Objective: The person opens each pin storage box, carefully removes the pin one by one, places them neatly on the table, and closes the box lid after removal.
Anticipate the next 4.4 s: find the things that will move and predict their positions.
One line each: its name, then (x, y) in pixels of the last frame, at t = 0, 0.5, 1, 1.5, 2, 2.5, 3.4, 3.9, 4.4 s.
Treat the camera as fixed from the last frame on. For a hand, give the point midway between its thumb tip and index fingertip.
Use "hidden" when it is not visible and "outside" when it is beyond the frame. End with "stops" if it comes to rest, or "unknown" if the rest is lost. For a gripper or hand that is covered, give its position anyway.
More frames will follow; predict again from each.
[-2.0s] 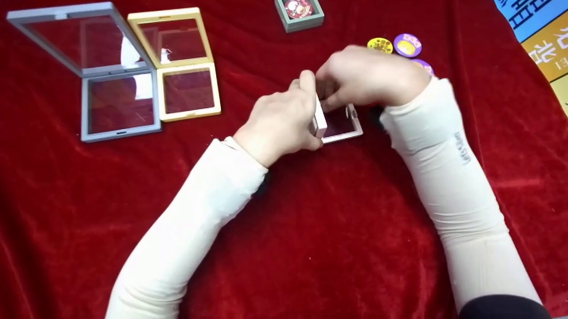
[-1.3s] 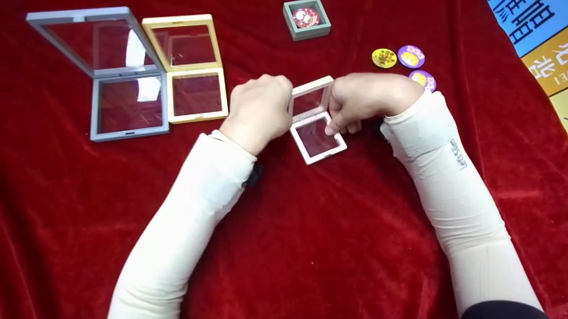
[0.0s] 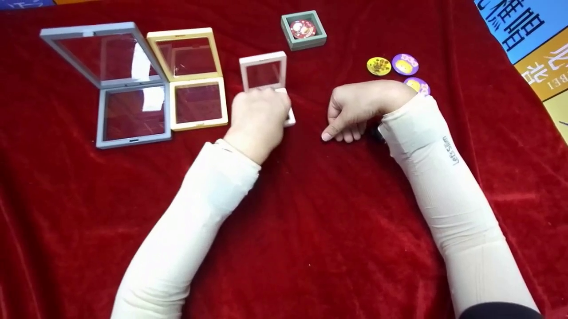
small pale pink display box: (265, 86) (244, 76) stops
small green display box: (304, 30) (304, 30) (304, 30) (304, 30) (304, 30) (298, 30) (310, 82) (316, 149) (322, 146)
red round pin badge: (303, 29) (303, 29) (303, 29) (303, 29) (303, 29) (300, 28) (309, 81) (313, 146) (317, 145)
left hand: (282, 111) (266, 102) (276, 101) (323, 155) (327, 153) (327, 153) (328, 164) (312, 149) (311, 148)
right hand: (340, 135) (338, 133) (337, 132) (333, 119) (315, 16) (305, 27) (315, 80) (319, 145) (326, 138)

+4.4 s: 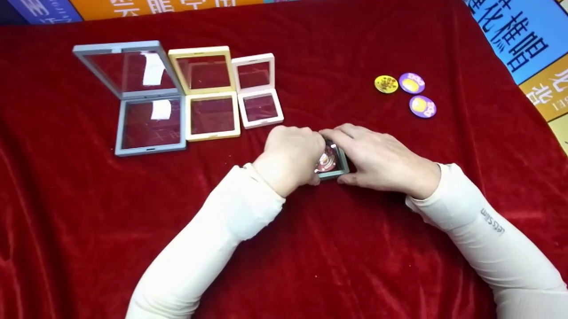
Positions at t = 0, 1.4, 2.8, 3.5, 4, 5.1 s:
small green display box: (330, 160) (335, 155) (340, 154) (340, 154) (347, 156) (340, 162)
red round pin badge: (326, 159) hidden hidden hidden hidden (343, 160)
left hand: (319, 161) (339, 163) (336, 162) (335, 156) stops
right hand: (334, 152) (335, 134) (333, 138) (338, 134) (357, 138) (355, 159)

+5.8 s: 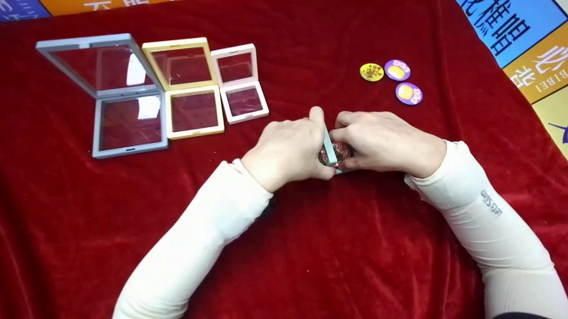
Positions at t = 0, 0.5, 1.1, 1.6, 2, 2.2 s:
red round pin badge: (337, 152) (340, 139) (401, 77) (390, 86) (385, 92) hidden
right hand: (345, 159) (345, 141) (400, 76) (394, 84) (389, 94) unknown

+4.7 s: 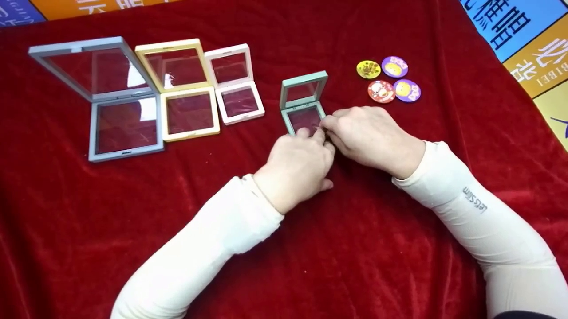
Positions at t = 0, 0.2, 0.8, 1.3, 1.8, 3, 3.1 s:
small green display box: (303, 105) (296, 98) (283, 81) (277, 78) stops
left hand: (334, 161) (325, 149) (305, 128) (297, 123) (294, 121) (206, 43) unknown
right hand: (338, 132) (331, 129) (326, 130) stops

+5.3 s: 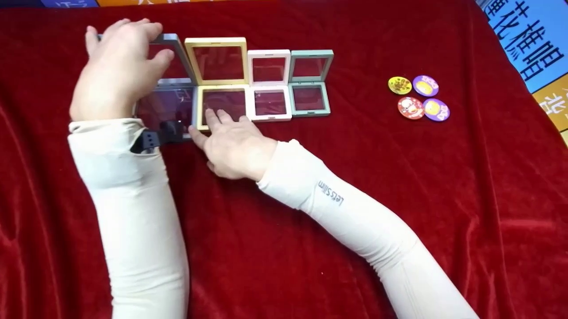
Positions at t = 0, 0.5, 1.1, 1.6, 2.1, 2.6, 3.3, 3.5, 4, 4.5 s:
large blue-gray display box: (165, 88) (166, 100) (175, 114) (176, 111) (177, 112) (183, 105) (183, 103) (184, 106) (183, 112) (183, 112)
left hand: (170, 34) (179, 69) (182, 103) (180, 102) (184, 110) (190, 125) (193, 127) (199, 111) (203, 19) (222, 45)
right hand: (205, 143) (205, 143) (205, 142) (205, 141) (214, 138) (210, 138) (209, 141) (210, 139) (267, 117) (269, 118)

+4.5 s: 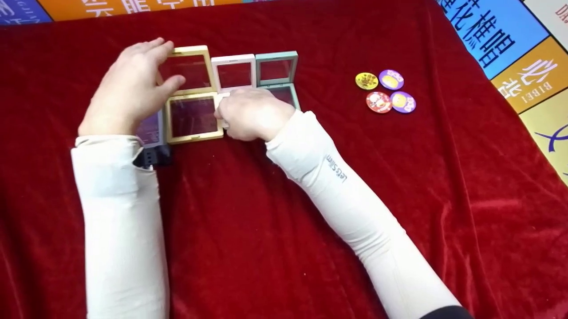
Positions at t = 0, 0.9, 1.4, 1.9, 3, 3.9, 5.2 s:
small pale pink display box: (235, 84) (235, 84) (235, 84) (235, 84) (235, 84) (234, 93) (236, 108)
medium yellow display box: (190, 93) (191, 107) (191, 114) (194, 113) (196, 112) (166, 103) (166, 103)
left hand: (182, 54) (186, 75) (192, 109) (194, 128) (197, 134) (209, 117) (223, 107)
right hand: (239, 124) (240, 127) (249, 117) (235, 114) (232, 120) (248, 55) (259, 110)

